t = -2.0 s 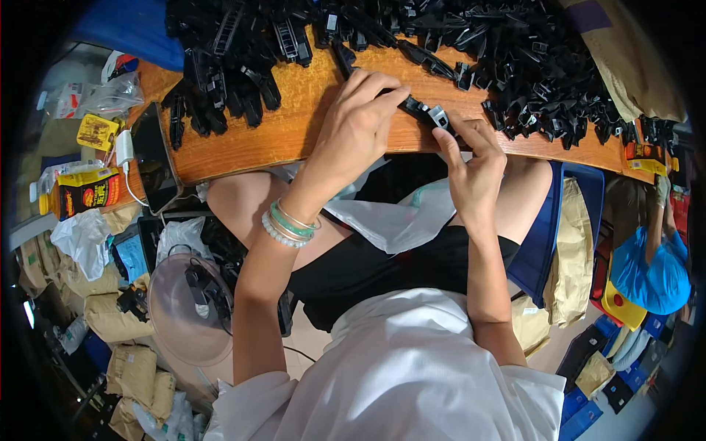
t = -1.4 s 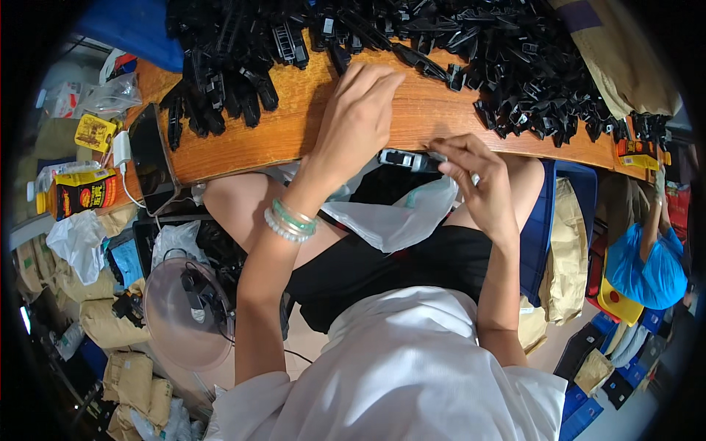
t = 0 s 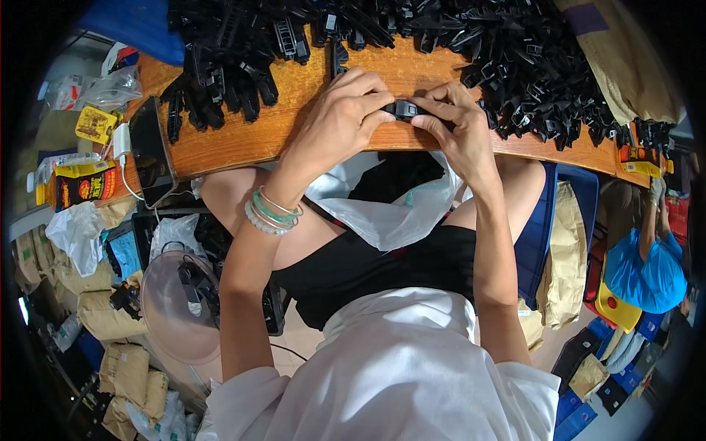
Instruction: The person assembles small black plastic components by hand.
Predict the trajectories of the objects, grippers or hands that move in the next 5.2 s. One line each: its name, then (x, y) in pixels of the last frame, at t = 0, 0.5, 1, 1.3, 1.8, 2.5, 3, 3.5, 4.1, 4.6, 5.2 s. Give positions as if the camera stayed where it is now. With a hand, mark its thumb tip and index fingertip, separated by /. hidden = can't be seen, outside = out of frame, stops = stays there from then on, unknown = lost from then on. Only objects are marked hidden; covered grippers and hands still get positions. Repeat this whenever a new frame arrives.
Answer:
long black plastic clip body: (336, 61) (344, 74) (348, 101) (357, 105) (362, 109) hidden hidden hidden hidden hidden hidden
short black plastic clip lever: hidden hidden hidden (482, 97) (404, 113) hidden hidden hidden hidden hidden hidden
short black plastic clip lever: hidden hidden hidden hidden hidden (477, 80) (471, 75) (417, 115) hidden hidden hidden
short black plastic clip lever: hidden hidden hidden hidden hidden hidden (447, 69) (447, 69) (447, 69) (440, 85) (421, 108)
left hand: (389, 119)/(388, 102) (340, 91)/(350, 77) (340, 107)/(332, 92) (348, 114)/(345, 95) (358, 119)/(357, 100) (371, 47)/(389, 22) (368, 108)/(372, 89) (364, 120)/(367, 102) (432, 57)/(429, 29) (371, 100)/(366, 87) (370, 114)/(370, 96)
right hand: (412, 121)/(411, 99) (486, 123)/(492, 120) (474, 116)/(477, 106) (475, 101)/(482, 89) (404, 122)/(402, 100) (489, 98)/(476, 76) (462, 82)/(468, 65) (424, 128)/(426, 115) (457, 97)/(459, 90) (443, 92)/(452, 69) (427, 125)/(426, 102)

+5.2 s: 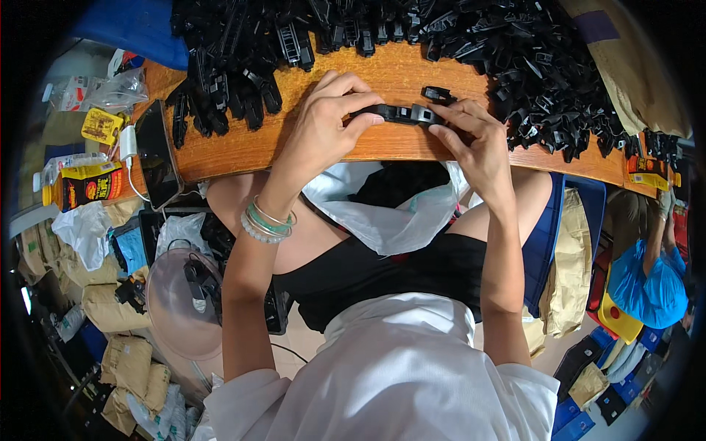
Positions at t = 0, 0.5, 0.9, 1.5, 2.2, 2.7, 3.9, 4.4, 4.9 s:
long black plastic clip body: hidden hidden (431, 24) (386, 119) hidden hidden hidden hidden hidden
short black plastic clip lever: (438, 95) (438, 95) (440, 95) (423, 124) hidden hidden hidden hidden hidden
short black plastic clip lever: hidden hidden hidden hidden (434, 65) (445, 113) (410, 121) hidden hidden
short black plastic clip lever: hidden hidden hidden hidden hidden hidden hidden (457, 84) (444, 111)
left hand: (375, 120)/(376, 102) (406, 102)/(403, 78) (424, 39)/(422, 28) (371, 125)/(376, 108) (427, 56)/(430, 43) (472, 49)/(459, 33) (374, 123)/(375, 106) (444, 45)/(440, 34) (367, 110)/(362, 110)
right hand: (433, 132)/(432, 108) (439, 143)/(438, 127) (431, 104)/(440, 87) (430, 139)/(432, 118) (424, 70)/(431, 56) (431, 111)/(442, 101) (417, 131)/(413, 111) (451, 85)/(455, 77) (439, 123)/(450, 106)

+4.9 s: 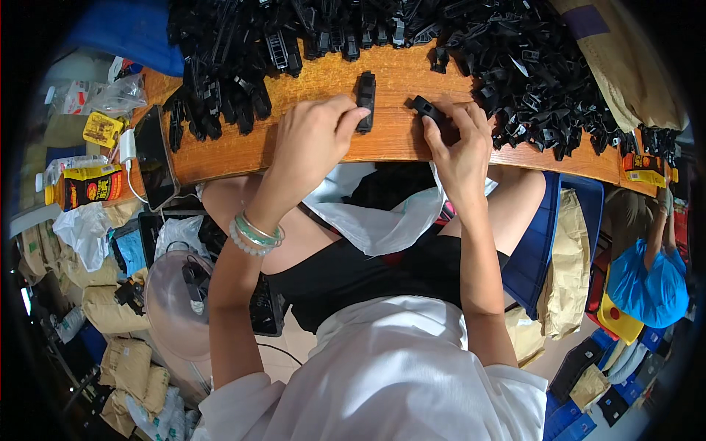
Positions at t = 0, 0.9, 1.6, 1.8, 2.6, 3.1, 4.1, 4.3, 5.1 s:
long black plastic clip body: (365, 101) (376, 118) hidden hidden hidden hidden hidden hidden hidden
short black plastic clip lever: (430, 112) (410, 122) hidden hidden hidden hidden hidden hidden hidden
long black plastic clip body: hidden hidden hidden hidden (351, 103) (366, 117) hidden hidden hidden
short black plastic clip lever: (439, 60) (439, 60) (422, 95) (418, 92) (408, 84) (405, 115) hidden hidden hidden
heap of long black plastic parts: hidden hidden hidden hidden hidden (336, 26) outside outside (386, 21)
left hand: (354, 114)/(349, 114) (384, 118)/(389, 92) (406, 61)/(402, 56) (424, 45)/(409, 41) (336, 115)/(316, 117) (353, 126)/(351, 109) (415, 154)/(423, 119) (410, 145)/(433, 114) (442, 116)/(463, 87)
right hand: (426, 125)/(437, 108) (415, 133)/(417, 114) (417, 100)/(422, 86) (414, 103)/(421, 91) (393, 90)/(400, 73) (408, 130)/(408, 108) outside outside outside

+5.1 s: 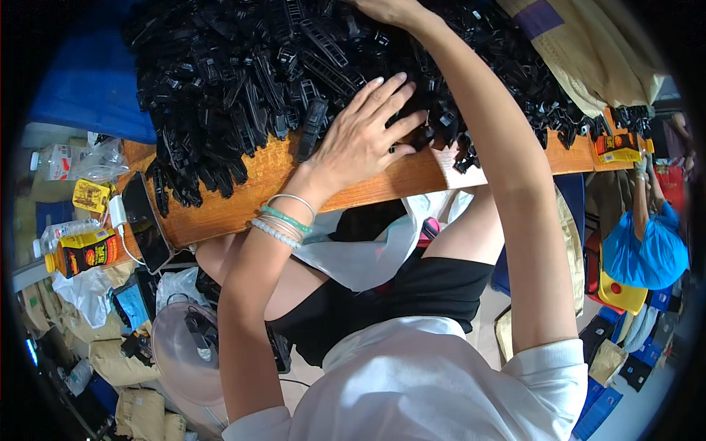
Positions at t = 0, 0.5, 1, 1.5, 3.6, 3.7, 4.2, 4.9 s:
heap of long black plastic parts: (342, 61) (345, 70) (330, 105) stops
long black plastic clip body: hidden (423, 124) (422, 136) (365, 153) hidden hidden hidden hidden
long black plastic clip body: hidden hidden hidden hidden (385, 131) (382, 133) (388, 152) (425, 158)
left hand: (407, 148)/(423, 117) (394, 143)/(407, 115) (404, 158)/(416, 132) (374, 177)/(374, 167) (378, 147)/(376, 134) (375, 150)/(374, 138) (388, 180)/(392, 166) (408, 164)/(420, 147)
right hand: outside (444, 141)/(442, 126) (412, 173)/(413, 164) (432, 166)/(429, 152) (443, 165)/(454, 161) (444, 168)/(456, 162) (445, 170)/(455, 157) (436, 189)/(446, 174)

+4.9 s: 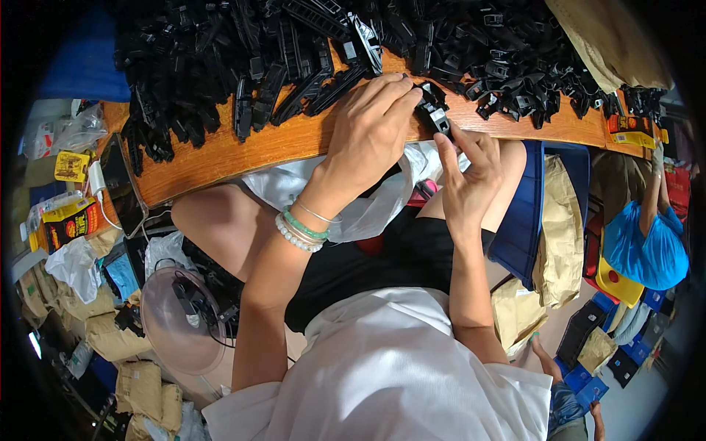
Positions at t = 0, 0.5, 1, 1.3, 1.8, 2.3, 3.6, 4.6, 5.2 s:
long black plastic clip body: (422, 105) (375, 167) hidden hidden hidden hidden hidden hidden hidden
short black plastic clip lever: (439, 121) (405, 168) hidden hidden hidden hidden hidden hidden hidden
long black plastic clip body: (335, 89) (346, 79) (361, 116) (360, 122) hidden hidden hidden hidden hidden
short black plastic clip lever: (435, 92) (435, 92) (415, 102) (399, 121) hidden hidden hidden hidden hidden
long black plastic clip body: (300, 96) (300, 96) (300, 96) (300, 96) (300, 96) (344, 103) hidden hidden hidden
long black plastic clip body: hidden hidden (370, 48) (370, 48) (370, 48) (370, 48) (368, 50) (369, 106) hidden
short black plastic clip lever: hidden hidden hidden hidden hidden hidden (435, 80) (401, 105) hidden
left hand: (404, 110)/(418, 92) (341, 103)/(346, 85) (347, 123)/(347, 107) (349, 127)/(347, 106) (335, 121)/(327, 100) (343, 112)/(346, 100) (387, 86)/(387, 70) (369, 114)/(365, 97) (418, 73)/(413, 54)
right hand: (435, 141)/(447, 125) (415, 171)/(425, 149) (421, 109)/(431, 89) (410, 133)/(410, 109) (430, 116)/(427, 95) (433, 80)/(439, 59) (428, 90)/(439, 71) (410, 121)/(407, 98) (421, 93)/(430, 64)

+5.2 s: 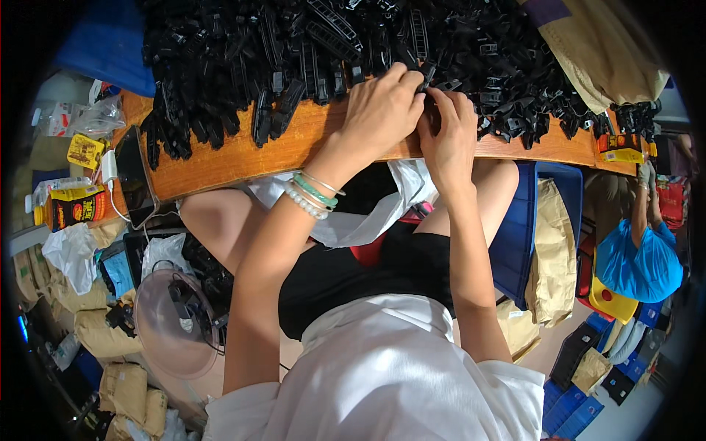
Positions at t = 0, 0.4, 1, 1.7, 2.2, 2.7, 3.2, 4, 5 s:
long black plastic clip body: (425, 77) (391, 101) (365, 137) (366, 130) (360, 131) hidden hidden hidden hidden
short black plastic clip lever: (434, 112) (415, 111) (370, 99) (406, 101) (394, 127) hidden hidden hidden hidden
long black plastic clip body: hidden hidden hidden (284, 106) (284, 106) (284, 106) (293, 114) (333, 138) hidden
short black plastic clip lever: hidden hidden hidden hidden hidden hidden (407, 97) (360, 135) hidden
long black plastic clip body: hidden hidden hidden (254, 112) (254, 112) (254, 112) (254, 112) (254, 112) (300, 145)
left hand: (418, 96)/(414, 79) (373, 114)/(376, 99) (351, 141)/(358, 126) (353, 140)/(350, 123) (349, 140)/(349, 125) (320, 140)/(298, 118) (289, 127)/(278, 114) (338, 147)/(336, 129) (286, 153)/(278, 139)
right hand: (420, 115)/(429, 89) (411, 124)/(425, 114) (387, 99)/(375, 86) (407, 108)/(413, 93) (404, 138)/(401, 118) (421, 133)/(413, 117) (416, 106)/(414, 92) (366, 148)/(362, 128) (367, 125)/(363, 103)

